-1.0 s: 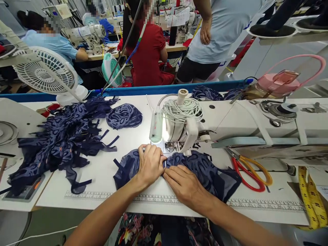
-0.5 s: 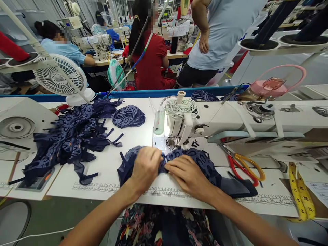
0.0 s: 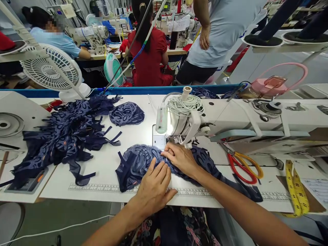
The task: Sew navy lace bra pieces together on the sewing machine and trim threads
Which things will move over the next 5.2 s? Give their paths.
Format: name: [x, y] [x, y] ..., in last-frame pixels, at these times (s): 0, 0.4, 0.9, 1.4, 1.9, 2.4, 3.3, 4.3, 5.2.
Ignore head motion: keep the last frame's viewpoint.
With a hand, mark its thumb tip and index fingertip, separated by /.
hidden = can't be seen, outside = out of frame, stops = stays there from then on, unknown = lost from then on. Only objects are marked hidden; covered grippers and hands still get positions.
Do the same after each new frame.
navy lace bra: [169, 164] [170, 163] [176, 164] [177, 171] [188, 172] [192, 172] [192, 172] [190, 170] [174, 163]
red and orange scissors: [240, 163] [240, 163] [238, 160] [221, 174] [199, 192] [198, 193] [196, 192] [194, 190] [233, 179]
left hand: [177, 190]/[173, 169] [173, 186]/[172, 170] [166, 161]/[163, 153] [172, 164]/[167, 167] [184, 165]/[178, 166] [188, 164]/[182, 167] [188, 164]/[183, 165] [185, 162]/[181, 164] [167, 183]/[170, 169]
right hand: [163, 151]/[167, 153] [175, 152]/[173, 153] [247, 169]/[240, 161] unknown

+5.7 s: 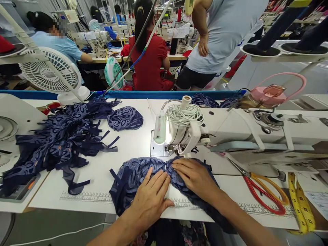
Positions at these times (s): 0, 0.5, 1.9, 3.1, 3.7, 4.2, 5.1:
navy lace bra: [169, 172] [167, 172] [168, 177] [167, 177] [168, 172] [168, 174] [161, 200]
left hand: [177, 204]/[173, 178] [176, 204]/[173, 179] [162, 164]/[160, 162] [158, 176]/[167, 174] [158, 180]/[169, 173] [158, 180]/[169, 172] [146, 170]/[151, 173]
right hand: [177, 169]/[169, 168] [161, 159]/[166, 160] [169, 188]/[160, 182] [179, 183]/[169, 176] [177, 176]/[166, 167] [177, 170]/[165, 163] outside/[154, 241]

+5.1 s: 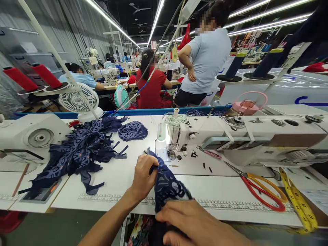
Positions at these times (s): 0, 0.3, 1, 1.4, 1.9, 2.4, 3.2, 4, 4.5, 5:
navy lace bra: [167, 186] [157, 190] [163, 192] [160, 190] [156, 190] [124, 141] [148, 146] stops
left hand: [154, 166]/[158, 168] [151, 178]/[150, 179] [158, 184]/[160, 183] [158, 178]/[157, 183] [152, 180]/[153, 184] [139, 159]/[146, 160] [168, 172]/[170, 166] [170, 169]/[171, 163] [166, 161]/[168, 161] [163, 162]/[170, 164]
right hand: [169, 222]/[163, 214] [170, 184]/[163, 182] [168, 180]/[163, 178] [169, 177]/[162, 170] [163, 181]/[161, 180] [144, 147]/[141, 150] [180, 162]/[171, 161] [182, 160]/[173, 160] [176, 160]/[172, 160] [176, 164]/[171, 162]

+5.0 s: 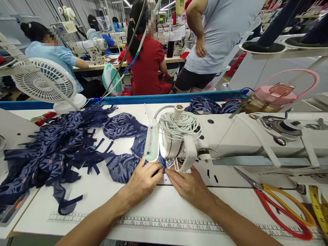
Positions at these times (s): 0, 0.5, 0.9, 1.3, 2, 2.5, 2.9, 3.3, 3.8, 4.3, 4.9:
navy lace bra: [136, 152] [136, 150] [135, 148] [135, 147] [135, 145] [135, 160] [135, 164] [135, 163] [134, 163] [133, 162] [136, 198]
pink thread snips: [221, 166] [221, 166] [221, 166] [221, 166] [221, 166] [221, 166] [221, 166] [216, 162] [172, 189] [165, 187] [197, 163]
left hand: [155, 172]/[164, 173] [151, 171]/[163, 169] [151, 169]/[161, 168] [152, 167]/[162, 165] [150, 163]/[155, 159] [135, 170]/[143, 164] [132, 179]/[143, 171] [134, 178]/[143, 171] [134, 178]/[143, 171] [134, 177]/[143, 171] [146, 197]/[153, 191]
right hand: [172, 174]/[166, 170] [174, 171]/[165, 168] [174, 170]/[168, 166] [176, 171]/[176, 175] [182, 165]/[184, 176] [177, 167]/[175, 170] [221, 164]/[217, 160] [223, 160]/[219, 160] [171, 189]/[180, 185] [166, 187]/[175, 185] [142, 233]/[141, 222]

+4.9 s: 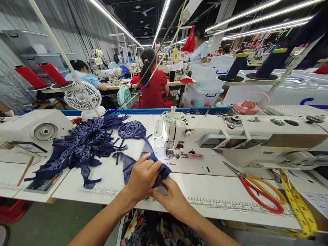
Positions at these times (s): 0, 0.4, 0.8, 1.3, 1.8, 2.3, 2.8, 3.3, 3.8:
navy lace bra: [149, 167] [175, 198] [176, 184] [172, 183] [173, 182] [173, 177] [173, 172] [171, 172] [170, 175]
left hand: [156, 165]/[160, 164] [155, 185]/[141, 186] [174, 201]/[178, 187] [173, 205]/[176, 191] [170, 179]/[174, 173] [169, 168]/[168, 171] [171, 163]/[166, 166] [162, 160]/[164, 158] [171, 190]/[172, 175]
right hand: [152, 188]/[151, 187] [191, 181]/[194, 186] [183, 186]/[176, 183] [173, 169]/[175, 170] [179, 170]/[178, 173] [173, 182]/[169, 183] [173, 180]/[168, 181] [177, 179]/[170, 177] [171, 164]/[173, 165]

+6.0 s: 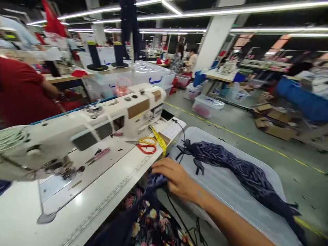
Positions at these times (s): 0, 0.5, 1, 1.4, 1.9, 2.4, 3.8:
navy lace bra: [146, 205] [239, 160] hidden hidden hidden hidden [237, 165]
navy lace cup piece: outside outside outside outside outside [11, 231] hidden
right hand: [172, 176]/[154, 172] [270, 189]/[263, 176] unknown

